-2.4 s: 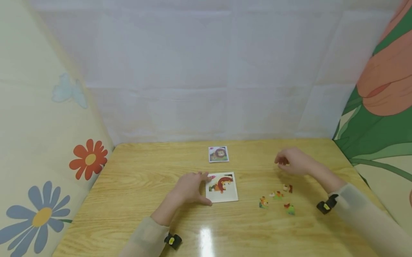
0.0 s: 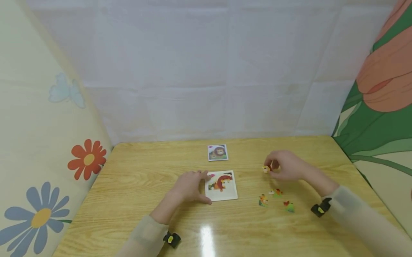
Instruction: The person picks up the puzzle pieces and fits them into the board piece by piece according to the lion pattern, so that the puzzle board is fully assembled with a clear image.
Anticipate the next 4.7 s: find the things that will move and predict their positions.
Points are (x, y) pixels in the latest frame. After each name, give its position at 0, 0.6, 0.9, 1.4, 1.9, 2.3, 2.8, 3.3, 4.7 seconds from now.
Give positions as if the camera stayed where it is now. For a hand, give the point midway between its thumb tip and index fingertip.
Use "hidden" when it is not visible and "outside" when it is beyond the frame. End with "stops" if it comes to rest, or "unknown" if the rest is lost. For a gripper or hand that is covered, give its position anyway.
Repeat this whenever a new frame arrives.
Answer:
puzzle piece with lion face and red mane: (268, 168) (247, 167) (235, 172) (227, 182) stops
right hand: (253, 168) (232, 167) (222, 172) (215, 180) (215, 184) (216, 185) (215, 185) (217, 184) (246, 185)

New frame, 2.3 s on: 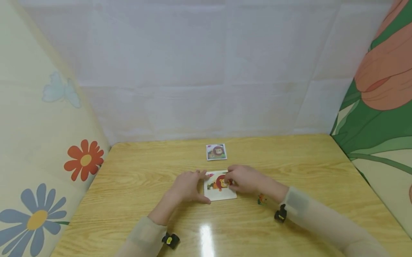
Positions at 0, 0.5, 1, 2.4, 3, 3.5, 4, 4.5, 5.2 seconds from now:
orange and dark green puzzle piece: (261, 199) (261, 199) (261, 199) (261, 199) (262, 199) (261, 199) (258, 195) (258, 192) (239, 180)
right hand: (215, 185) (214, 185) (216, 184) (245, 184) (247, 198) (246, 200) (244, 196) (242, 192) (223, 182)

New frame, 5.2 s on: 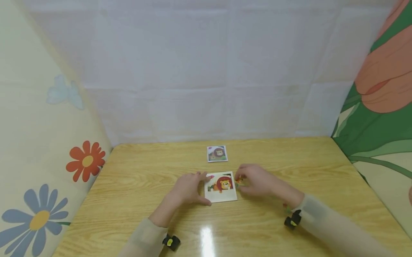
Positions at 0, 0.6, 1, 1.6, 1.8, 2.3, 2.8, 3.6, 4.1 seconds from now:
orange and dark green puzzle piece: (239, 182) (216, 191) (212, 194) (212, 193) (212, 194) (211, 195) (212, 195) (212, 192) (212, 192)
right hand: (223, 183) (202, 190) (198, 194) (198, 195) (198, 195) (199, 194) (199, 195) (209, 188) (239, 173)

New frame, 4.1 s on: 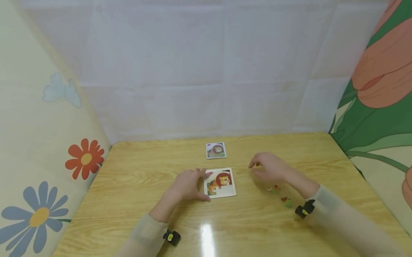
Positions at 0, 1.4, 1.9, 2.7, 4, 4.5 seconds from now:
light green, orange and white puzzle piece: (274, 188) (273, 188) (264, 180) (233, 174) (220, 185) (220, 186)
right hand: (237, 169) (258, 187) (252, 179) (217, 176) (206, 187) (209, 187)

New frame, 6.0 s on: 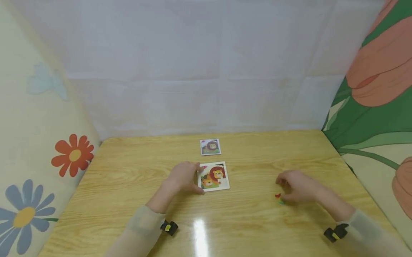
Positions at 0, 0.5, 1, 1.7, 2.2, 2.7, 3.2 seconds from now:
green puzzle piece with red tip: (281, 199) (280, 197) (273, 193) (255, 176) (232, 175) (223, 181) (223, 182)
right hand: (263, 189) (263, 197) (259, 192) (238, 176) (218, 175) (210, 181) (208, 182)

